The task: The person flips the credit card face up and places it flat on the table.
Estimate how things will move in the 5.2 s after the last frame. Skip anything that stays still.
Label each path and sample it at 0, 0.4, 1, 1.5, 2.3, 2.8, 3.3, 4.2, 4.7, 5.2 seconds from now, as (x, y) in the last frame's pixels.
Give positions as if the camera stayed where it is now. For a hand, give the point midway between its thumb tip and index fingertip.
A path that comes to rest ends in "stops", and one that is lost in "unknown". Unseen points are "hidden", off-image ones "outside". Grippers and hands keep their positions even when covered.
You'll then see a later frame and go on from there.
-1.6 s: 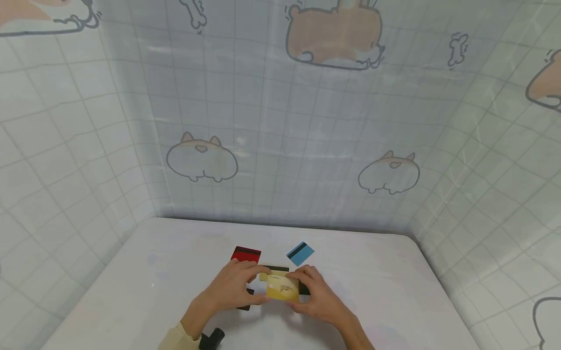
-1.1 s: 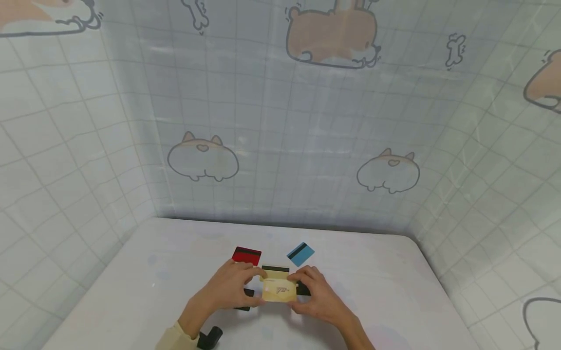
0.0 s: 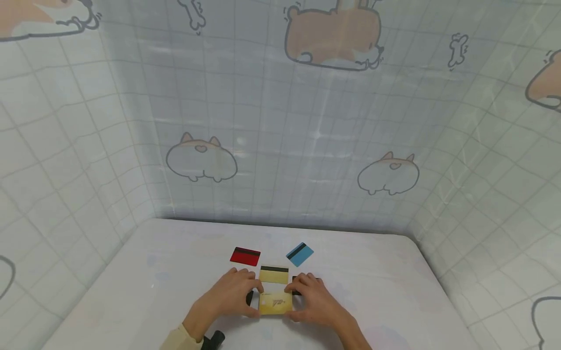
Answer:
black VIP card: (249, 297) (249, 297) (249, 297) (249, 297) (249, 297) (249, 297) (249, 297) (249, 297) (248, 288) (247, 284)
left hand: (253, 309) (254, 311) (253, 312) (251, 312) (252, 311) (241, 298) (232, 292) (216, 291) stops
right hand: (277, 308) (277, 309) (276, 312) (276, 313) (275, 313) (268, 307) (255, 300) (246, 293) (241, 296) (240, 295)

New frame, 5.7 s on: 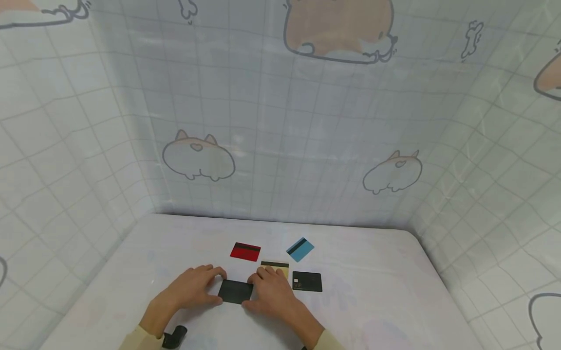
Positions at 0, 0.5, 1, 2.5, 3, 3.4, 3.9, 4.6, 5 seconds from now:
black VIP card: (235, 292) (238, 285) (240, 288) (245, 285) (238, 290) (241, 290) (245, 290) stops
left hand: (213, 296) (216, 291) (217, 293) (225, 292) (225, 296) (230, 296) (234, 296) stops
right hand: (236, 298) (239, 292) (240, 292) (245, 285) (241, 283) stops

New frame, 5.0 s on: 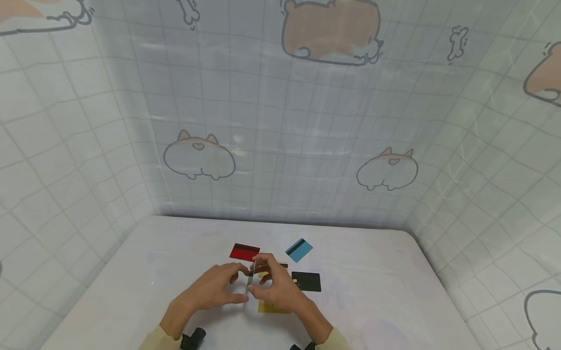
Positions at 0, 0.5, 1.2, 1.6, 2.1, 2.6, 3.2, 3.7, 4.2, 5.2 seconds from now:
black VIP card: (251, 277) (252, 273) (254, 274) (253, 276) (256, 276) (254, 277) (247, 278) (241, 278) (233, 284) (231, 285)
left hand: (239, 290) (238, 286) (239, 280) (239, 279) (238, 279) (237, 278) (228, 279) (221, 280) (214, 286) (209, 289)
right hand: (242, 274) (241, 272) (240, 275) (238, 277) (240, 278) (242, 281) (244, 285) (241, 285) (234, 291) (230, 290)

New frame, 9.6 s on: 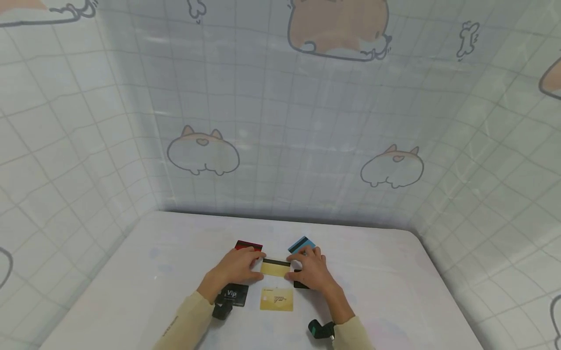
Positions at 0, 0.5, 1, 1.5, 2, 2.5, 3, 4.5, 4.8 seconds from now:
gold VIP card: (276, 267) (275, 269) (276, 263) (277, 262) (278, 260) stops
right hand: (278, 270) (278, 271) (278, 266) (278, 264) (277, 263) (277, 259) stops

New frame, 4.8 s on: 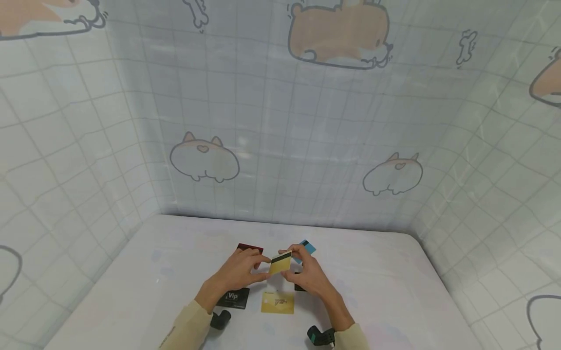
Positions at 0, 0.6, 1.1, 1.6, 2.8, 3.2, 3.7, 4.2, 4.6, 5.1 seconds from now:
gold VIP card: (280, 263) (280, 270) (283, 270) (283, 271) (282, 263) (282, 266) (278, 271) (275, 271) (272, 271) (270, 273)
left hand: (262, 273) (258, 275) (257, 275) (259, 273) (265, 265) (263, 268) (257, 271) (254, 271) (250, 272) (249, 275)
right hand: (276, 265) (272, 269) (269, 270) (268, 271) (266, 266) (267, 269) (268, 274) stops

